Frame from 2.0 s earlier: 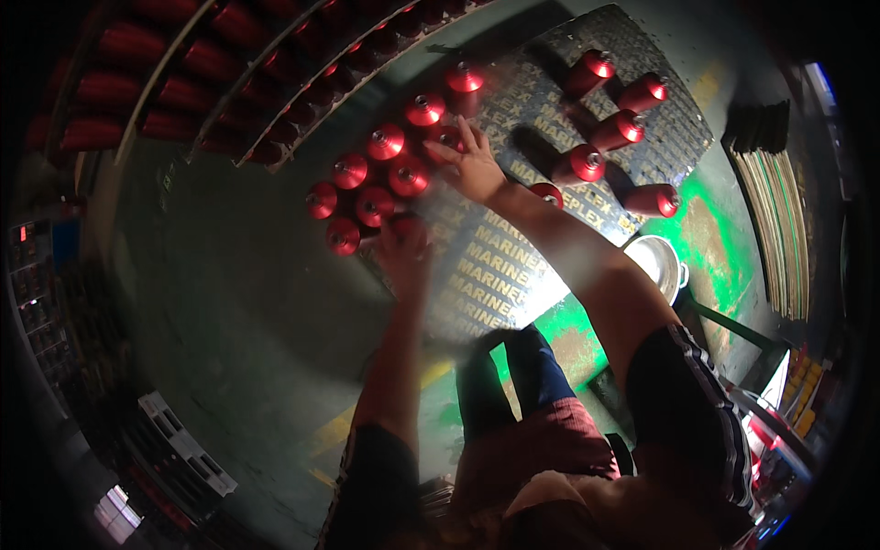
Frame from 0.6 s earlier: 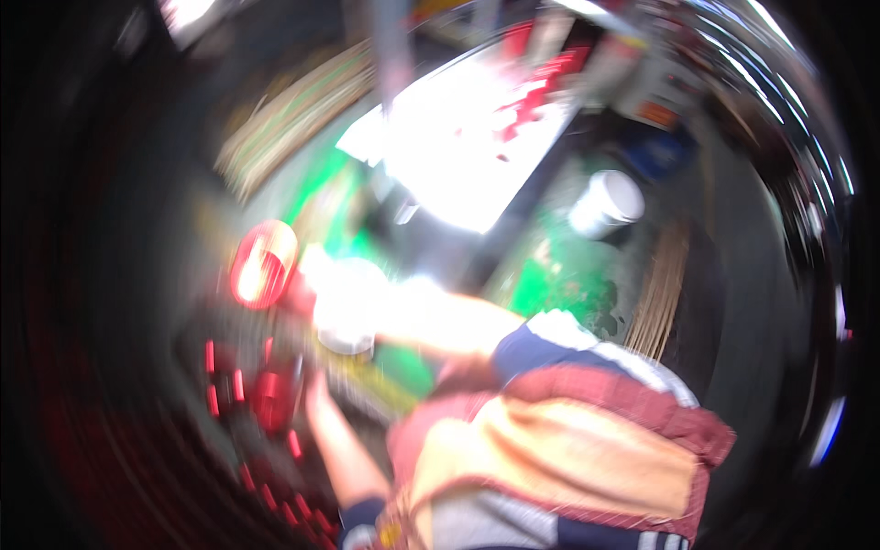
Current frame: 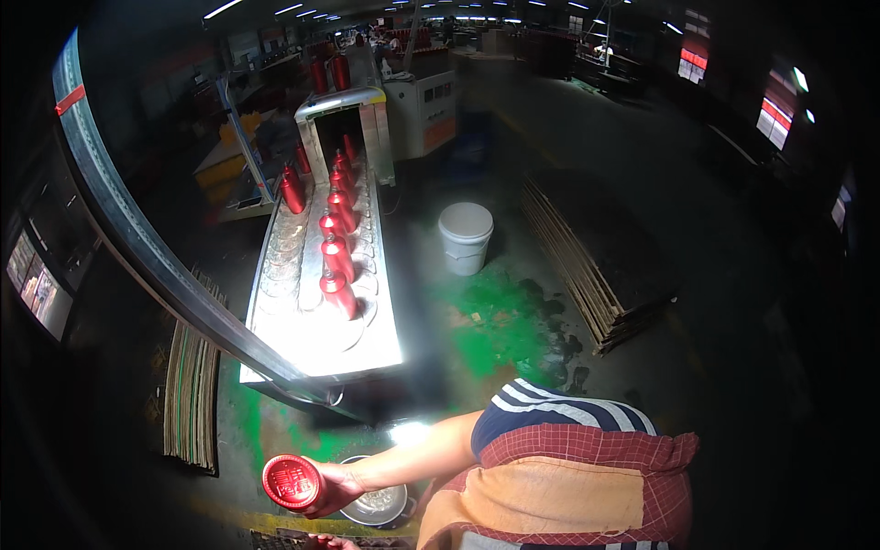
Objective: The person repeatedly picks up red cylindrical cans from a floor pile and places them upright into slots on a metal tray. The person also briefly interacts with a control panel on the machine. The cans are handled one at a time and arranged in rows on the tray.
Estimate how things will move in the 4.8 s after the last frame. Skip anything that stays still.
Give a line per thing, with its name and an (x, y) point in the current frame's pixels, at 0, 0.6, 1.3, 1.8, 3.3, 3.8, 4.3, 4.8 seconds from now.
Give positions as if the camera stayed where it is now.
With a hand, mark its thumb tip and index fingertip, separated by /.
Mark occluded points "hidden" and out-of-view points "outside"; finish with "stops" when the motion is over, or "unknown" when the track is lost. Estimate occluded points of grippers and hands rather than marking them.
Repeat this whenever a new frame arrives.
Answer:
red metal can: (294, 483) (420, 418) (347, 240) (352, 228) hidden hidden hidden hidden
red metal can: (334, 543) (348, 545) (325, 309) (351, 255) hidden hidden hidden hidden
left hand: (321, 497)/(324, 478) (330, 542)/(327, 522) (338, 303)/(321, 298) (365, 263)/(356, 249) (606, 539)/(601, 540) outside outside outside
right hand: (291, 456)/(284, 493) (398, 390)/(384, 404) (349, 252)/(337, 243) (381, 230)/(371, 223) (526, 513)/(525, 522) outside outside outside

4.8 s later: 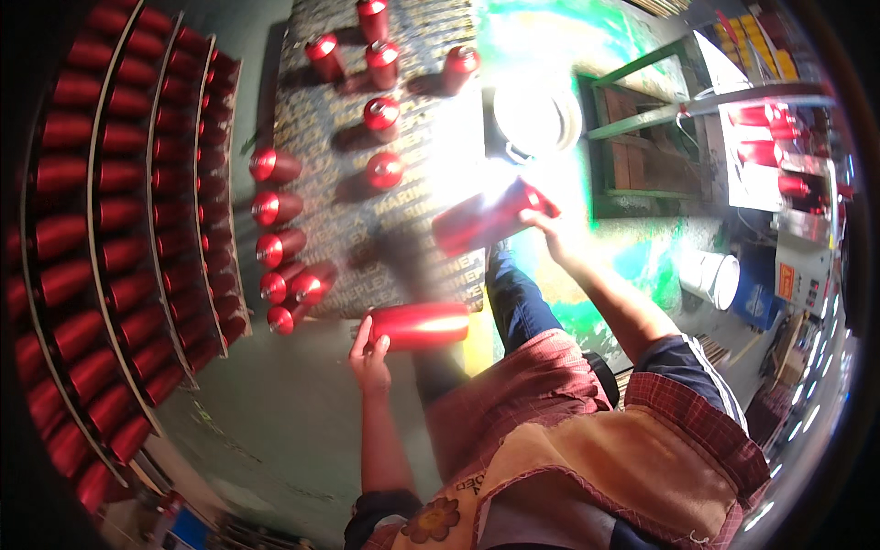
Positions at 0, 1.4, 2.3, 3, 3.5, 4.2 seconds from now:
red metal can: (491, 219) (690, 277) (701, 328) (796, 254) (740, 96) (697, 56)
red metal can: (417, 326) (565, 221) (787, 216) (775, 92) (782, 168) (782, 168)
red metal can: hidden (747, 98) (747, 98) (747, 98) (747, 98) (742, 146)
left hand: (383, 335)/(370, 313) (648, 165)/(644, 159) (823, 203)/(814, 197) (773, 102)/(775, 96) (797, 151)/(796, 146) (783, 165)/(784, 160)
right hand: (521, 210)/(520, 178) (743, 314)/(740, 294) (734, 348)/(734, 335) (821, 257)/(818, 255) (781, 110)/(784, 104) (807, 177)/(810, 172)

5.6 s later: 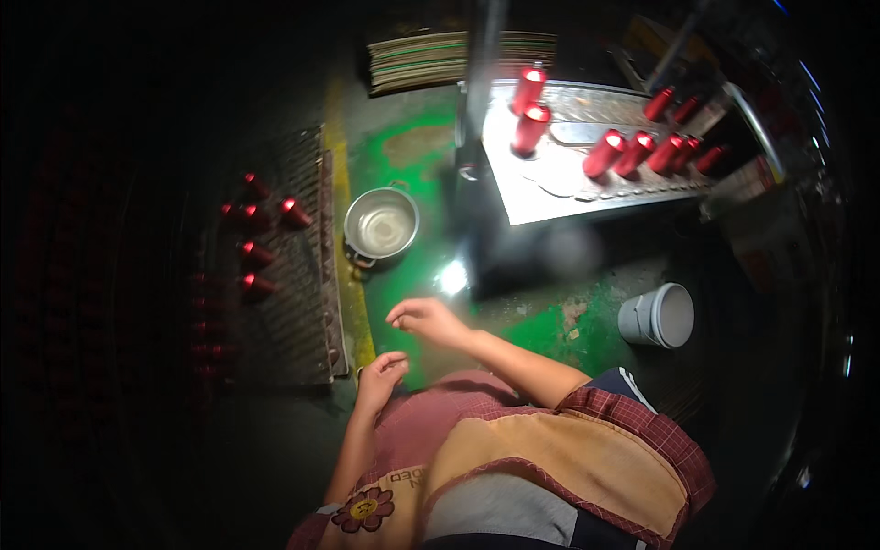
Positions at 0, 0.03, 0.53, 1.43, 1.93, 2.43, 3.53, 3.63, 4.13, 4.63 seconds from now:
red metal can: hidden hidden (230, 352) (230, 352) (230, 342) (320, 286) (354, 215) (333, 220) (281, 229) (275, 229)
red metal can: hidden hidden (176, 381) (197, 362) (198, 369) (252, 305) (290, 247) (282, 260) (262, 256) (264, 260)
left hand: (409, 364)/(410, 357) (386, 369)/(389, 361) (222, 408)/(225, 404) (209, 360)/(197, 355) (208, 369)/(202, 364) (234, 299)/(241, 290) (282, 227)/(293, 226) (276, 246)/(279, 241) (268, 259)/(265, 249) (206, 337)/(199, 331)
right hand: (405, 324)/(394, 324) (384, 326)/(374, 325) (250, 351)/(246, 351) (215, 359)/(200, 352) (215, 348)/(204, 341) (311, 251)/(314, 249) (356, 185)/(356, 184) (332, 197)/(340, 191) (275, 240)/(265, 229) (222, 284)/(207, 281)

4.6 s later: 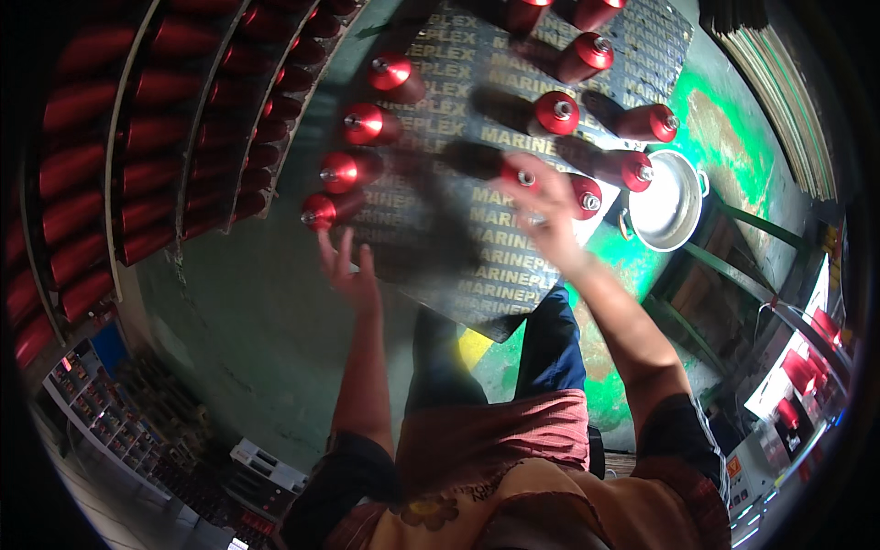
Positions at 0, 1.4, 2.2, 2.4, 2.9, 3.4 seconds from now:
red metal can: (327, 210) (623, 269) (655, 273) (587, 300) (457, 200) (441, 209)
red metal can: (346, 170) (706, 299) (713, 295) (677, 288) (551, 249) (530, 252)
left hand: (372, 245)/(359, 227) (637, 214)/(654, 224) (667, 229)/(669, 243) (595, 268)/(596, 257) (475, 213)/(473, 200) (393, 142)/(385, 116)
right hand: (520, 212)/(497, 188) (720, 268)/(707, 262) (721, 262)/(714, 260) (697, 277)/(688, 260) (533, 268)/(527, 255) (492, 178)/(471, 151)

